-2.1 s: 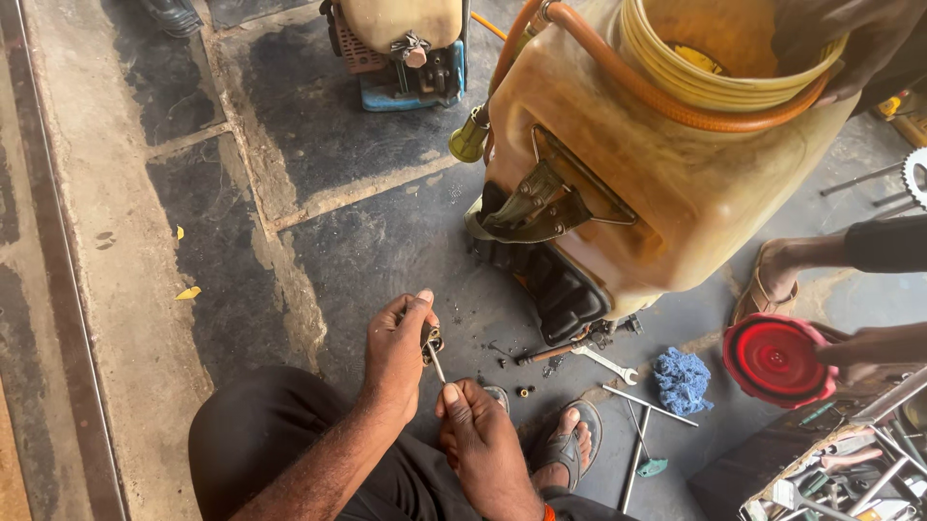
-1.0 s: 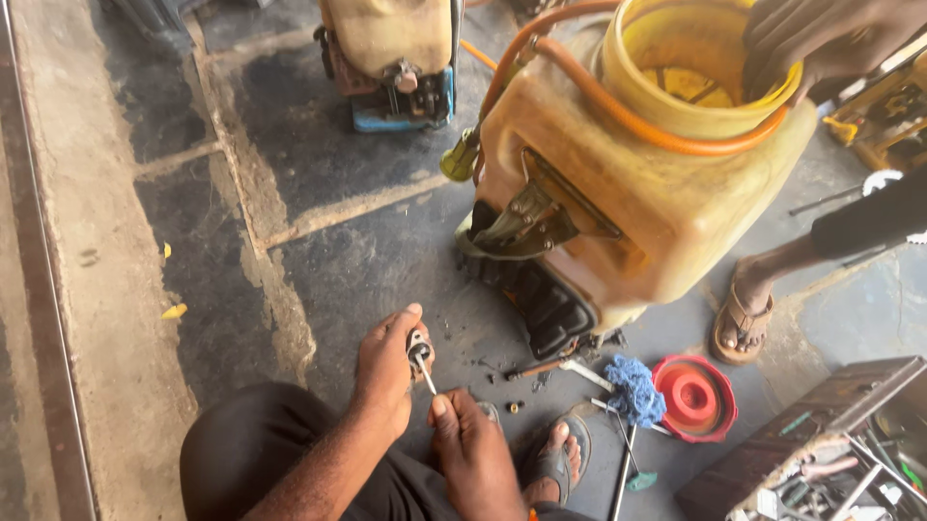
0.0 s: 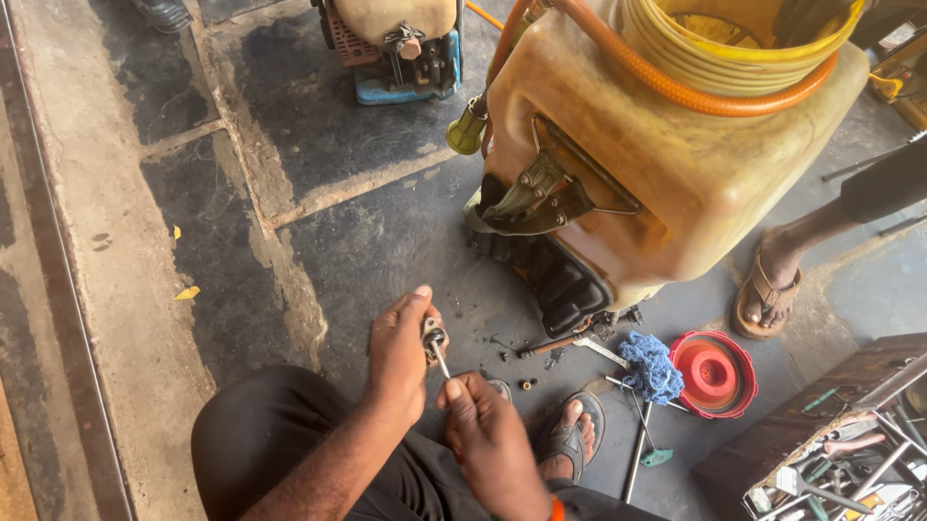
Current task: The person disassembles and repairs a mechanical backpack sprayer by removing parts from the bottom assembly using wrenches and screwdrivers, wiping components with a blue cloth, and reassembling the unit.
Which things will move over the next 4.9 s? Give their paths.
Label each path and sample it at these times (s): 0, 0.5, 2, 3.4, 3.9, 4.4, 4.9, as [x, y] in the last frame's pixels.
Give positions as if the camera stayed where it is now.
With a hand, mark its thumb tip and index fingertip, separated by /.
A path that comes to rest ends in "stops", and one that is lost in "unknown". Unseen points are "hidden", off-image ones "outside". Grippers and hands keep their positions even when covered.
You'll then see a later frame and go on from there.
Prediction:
small metal valve housing: [435, 339] [428, 340] [407, 323] hidden hidden [341, 251] [417, 265]
green-handled screwdriver: [443, 365] [443, 368] [487, 418] hidden hidden hidden hidden
left hand: [422, 293]/[428, 321] [422, 295]/[426, 318] [393, 283]/[403, 301] [388, 277]/[379, 254] [361, 280]/[356, 275] [328, 243]/[341, 238] [399, 242]/[428, 237]
right hand: [448, 387]/[439, 408] [449, 383]/[442, 391] [466, 332]/[458, 342] [703, 515]/[707, 494] [692, 504]/[691, 492] [660, 478]/[656, 471] [654, 463]/[645, 456]

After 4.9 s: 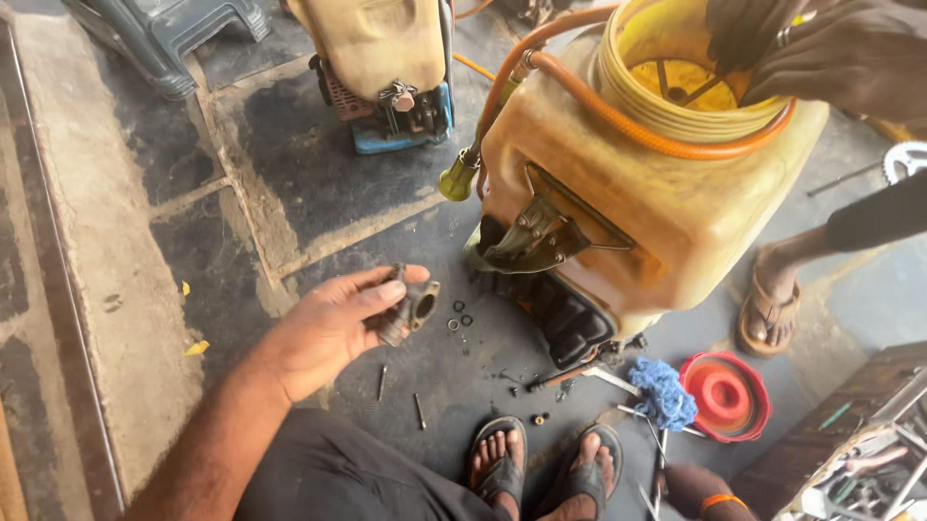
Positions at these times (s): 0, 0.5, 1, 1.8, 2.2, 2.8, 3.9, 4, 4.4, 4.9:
small metal valve housing: [407, 308] [476, 382] [473, 374] [466, 378] [487, 390] [480, 381] [473, 370] [482, 376] [479, 376] [462, 367]
blue cloth: [662, 394] [646, 379] [651, 379] [492, 416] [539, 450] [493, 452] [484, 450] [500, 460] [501, 416] [547, 408]
left hand: [389, 288]/[417, 280] [468, 360]/[485, 358] [473, 355]/[485, 349] [476, 371]/[479, 377] [503, 397]/[492, 375] [489, 387]/[481, 367] [488, 376]/[474, 370] [499, 381]/[485, 366] [493, 380]/[478, 367] [458, 334]/[467, 343]
right hand: [657, 492]/[648, 485] [656, 409]/[659, 370] [666, 369]/[648, 365] [527, 447]/[504, 401] [534, 485]/[513, 436] [514, 465]/[503, 421] [507, 463]/[490, 407] [503, 470]/[489, 415] [514, 441]/[503, 398] [571, 391]/[541, 379]

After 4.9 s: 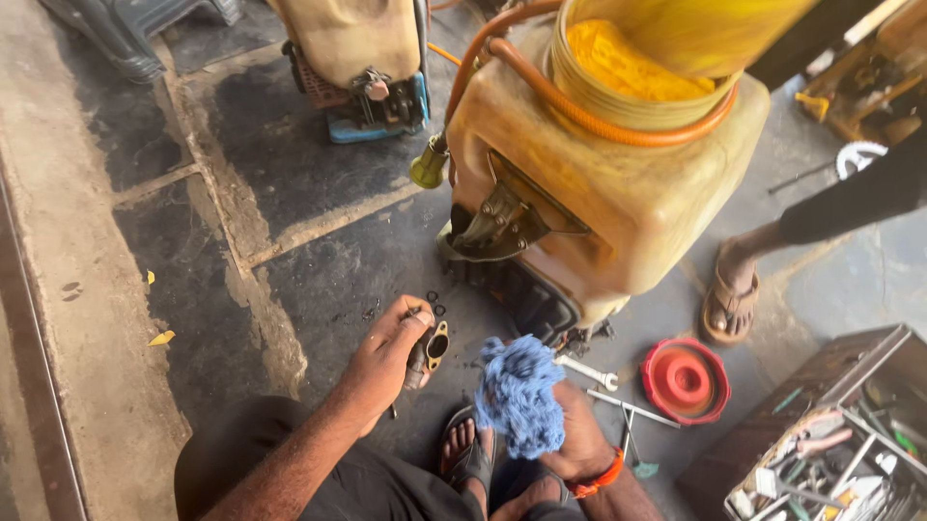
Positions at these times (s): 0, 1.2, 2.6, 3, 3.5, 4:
small metal valve housing: [429, 349] [436, 371] [431, 378] [425, 385] [456, 360] [464, 355]
left hand: [425, 316]/[434, 326] [440, 338]/[468, 344] [437, 337]/[460, 350] [437, 344]/[453, 364] [439, 328]/[462, 336] [449, 332]/[461, 336]

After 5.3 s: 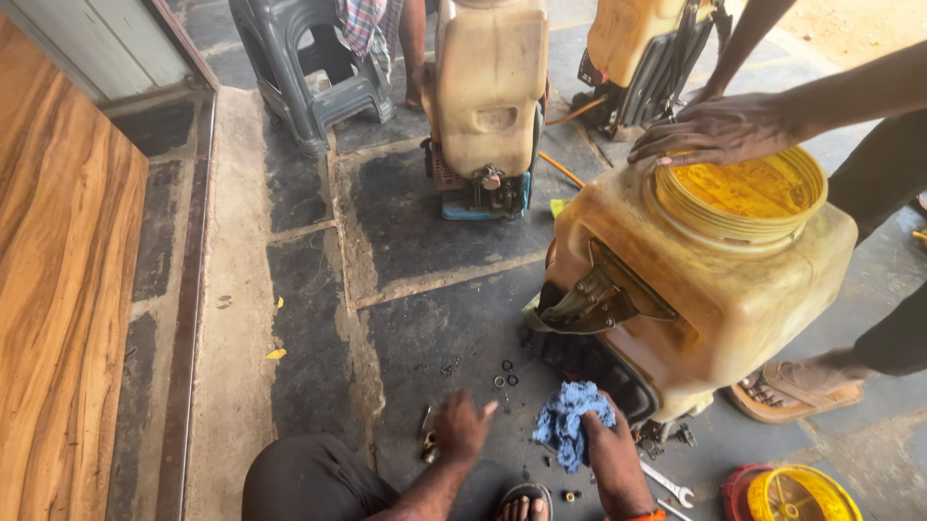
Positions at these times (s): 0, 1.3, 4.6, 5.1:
blue cloth: [574, 421] [584, 444] outside outside
yellow strainer basket: [801, 499] [801, 499] [619, 436] [590, 403]
left hand: [492, 410]/[466, 391] [574, 428]/[573, 422] unknown
right hand: [586, 409]/[584, 392] [583, 467]/[585, 450] [627, 474]/[626, 465] [625, 447]/[641, 444]

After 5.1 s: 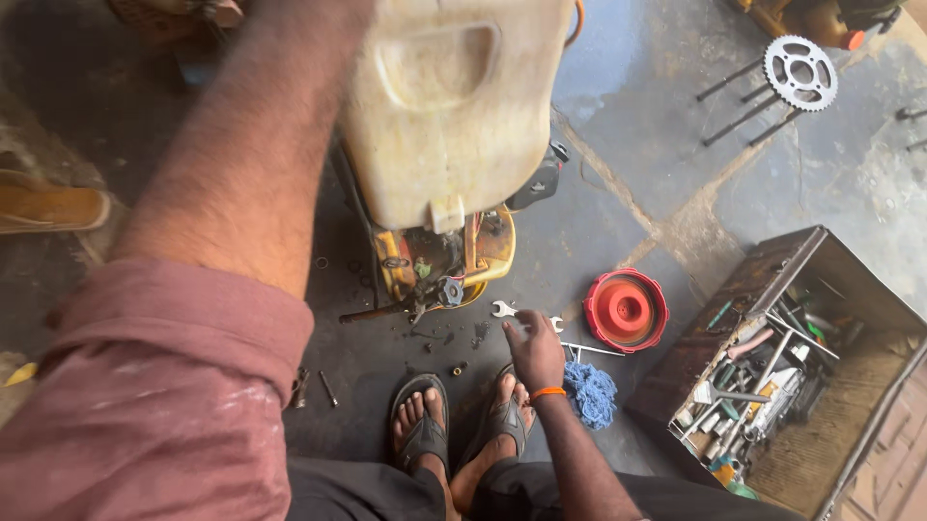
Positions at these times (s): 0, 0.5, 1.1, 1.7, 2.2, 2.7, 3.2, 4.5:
valve assembly with grey knob and short hose: [435, 297] [435, 297] [421, 304] [427, 301] [450, 296] [462, 295] [458, 302] [437, 299]
right hand: [503, 324]/[517, 314] [470, 318]/[483, 298] [451, 303]/[436, 313] [448, 289]/[444, 271] [420, 267]/[420, 248] [416, 243]/[419, 228] [414, 239]/[414, 224] [539, 304]/[531, 291]

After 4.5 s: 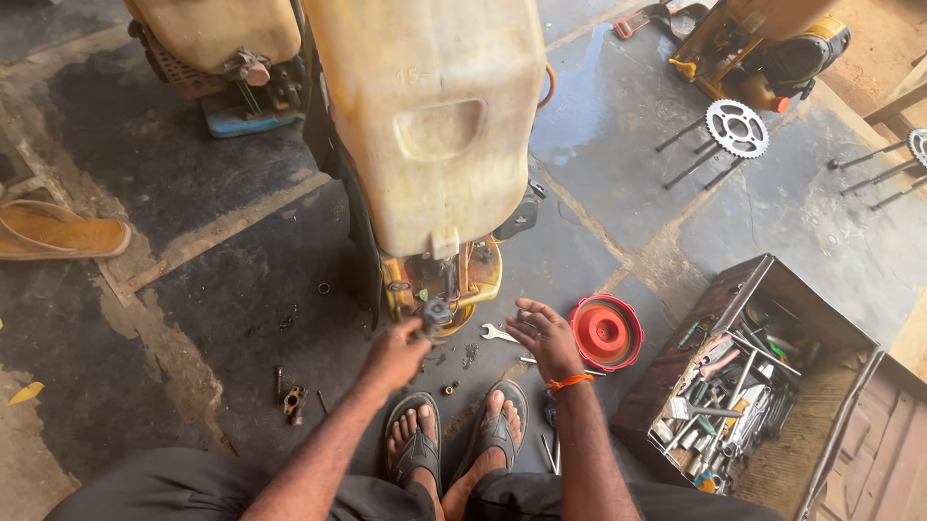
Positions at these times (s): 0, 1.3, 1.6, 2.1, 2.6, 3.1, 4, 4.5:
valve assembly with grey knob and short hose: [433, 317] [429, 323] [431, 314] [430, 316] [424, 311] [424, 310] [426, 301] [451, 306]
left hand: [430, 341]/[430, 328] [427, 336]/[437, 351] [432, 334]/[439, 351] [431, 331]/[437, 347] [432, 334]/[436, 350] [433, 337]/[435, 351] [429, 338]/[428, 350] [415, 327]/[409, 337]
right hand: [529, 317]/[521, 306] [435, 292]/[435, 283] [433, 297]/[434, 292] [423, 290]/[423, 282] [419, 294]/[421, 280] [416, 285]/[424, 272] [434, 286]/[437, 274] [525, 325]/[523, 321]

